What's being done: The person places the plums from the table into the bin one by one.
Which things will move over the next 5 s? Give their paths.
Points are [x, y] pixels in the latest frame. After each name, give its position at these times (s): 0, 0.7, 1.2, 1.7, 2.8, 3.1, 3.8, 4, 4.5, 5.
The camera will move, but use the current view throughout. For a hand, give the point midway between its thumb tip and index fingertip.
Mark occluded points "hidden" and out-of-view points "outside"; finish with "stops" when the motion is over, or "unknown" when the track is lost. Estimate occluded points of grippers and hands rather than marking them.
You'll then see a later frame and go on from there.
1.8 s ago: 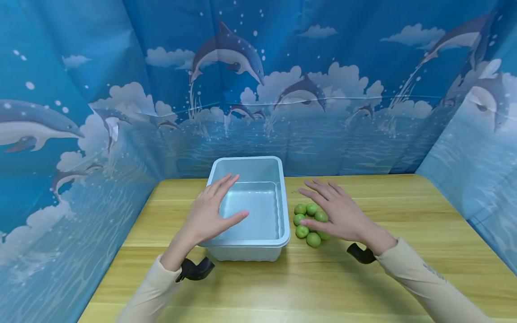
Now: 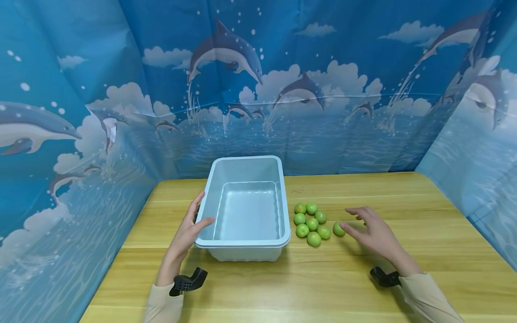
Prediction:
green plum: [338, 229] [339, 228] [339, 228] [339, 228] [340, 228] [341, 228] [343, 224] [343, 222] [341, 217] [339, 212]
right hand: [351, 218] [346, 223] [344, 225] [344, 227] [344, 227] [345, 227] [347, 223] [348, 221] [347, 217] [344, 212]

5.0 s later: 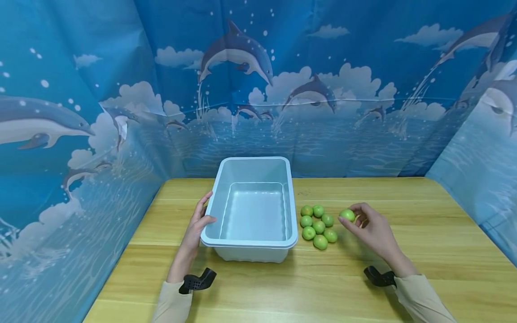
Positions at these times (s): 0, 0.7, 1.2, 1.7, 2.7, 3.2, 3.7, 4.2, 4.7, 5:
green plum: [347, 216] [339, 208] [331, 207] [314, 204] [292, 204] [286, 206] [277, 210] [272, 212] [270, 214] [269, 238]
right hand: [353, 216] [345, 208] [336, 206] [320, 205] [297, 207] [290, 207] [283, 213] [278, 216] stops

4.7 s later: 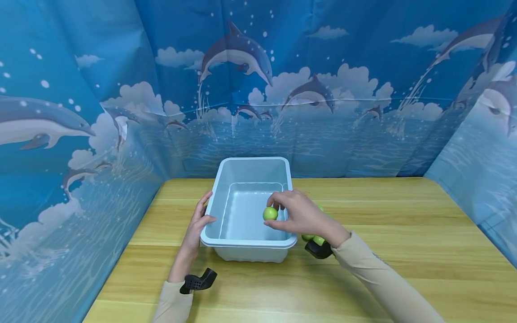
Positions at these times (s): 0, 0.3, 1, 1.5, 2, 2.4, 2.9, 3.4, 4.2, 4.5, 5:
green plum: [270, 214] [269, 237] stops
right hand: [276, 218] [277, 216] [305, 205] [328, 205] [333, 214] [335, 223] [335, 228] [336, 230] stops

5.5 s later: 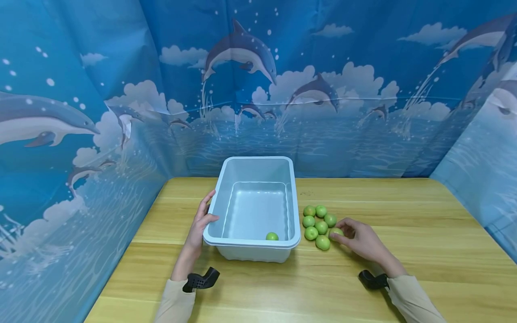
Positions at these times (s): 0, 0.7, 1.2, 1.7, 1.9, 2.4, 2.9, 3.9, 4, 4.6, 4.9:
green plum: [335, 233] [338, 227] [339, 223] [337, 222] [336, 221] [331, 217] [319, 213] [294, 209] [293, 209] [282, 211] [279, 211]
right hand: [341, 233] [343, 226] [344, 221] [342, 220] [340, 219] [334, 216] [325, 214] [298, 211] [296, 211] [286, 213] [282, 216]

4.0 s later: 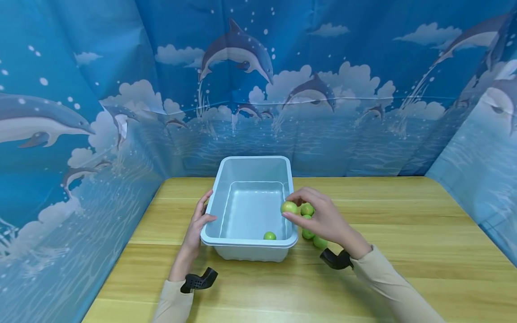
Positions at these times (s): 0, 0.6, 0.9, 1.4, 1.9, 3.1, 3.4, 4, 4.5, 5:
green plum: [289, 209] [279, 211] [276, 212] [273, 215] [272, 215] [274, 230] stops
right hand: [293, 211] [283, 213] [279, 215] [277, 218] [276, 218] [311, 204] [321, 211] [323, 228] [324, 234] [324, 237]

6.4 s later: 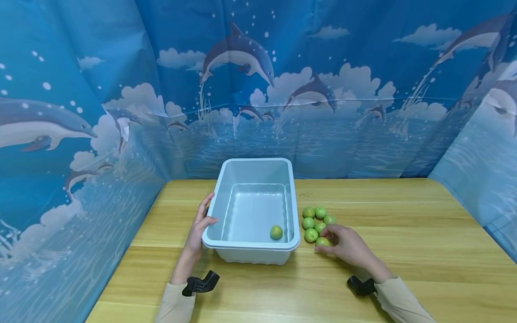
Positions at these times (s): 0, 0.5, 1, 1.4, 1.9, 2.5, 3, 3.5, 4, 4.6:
green plum: [322, 243] [323, 243] [324, 243] [325, 243] [325, 243] [328, 241] [329, 235] [329, 230] [328, 225] [323, 218]
right hand: [326, 243] [327, 245] [327, 244] [328, 244] [329, 243] [331, 240] [332, 234] [332, 229] [333, 223] [328, 217]

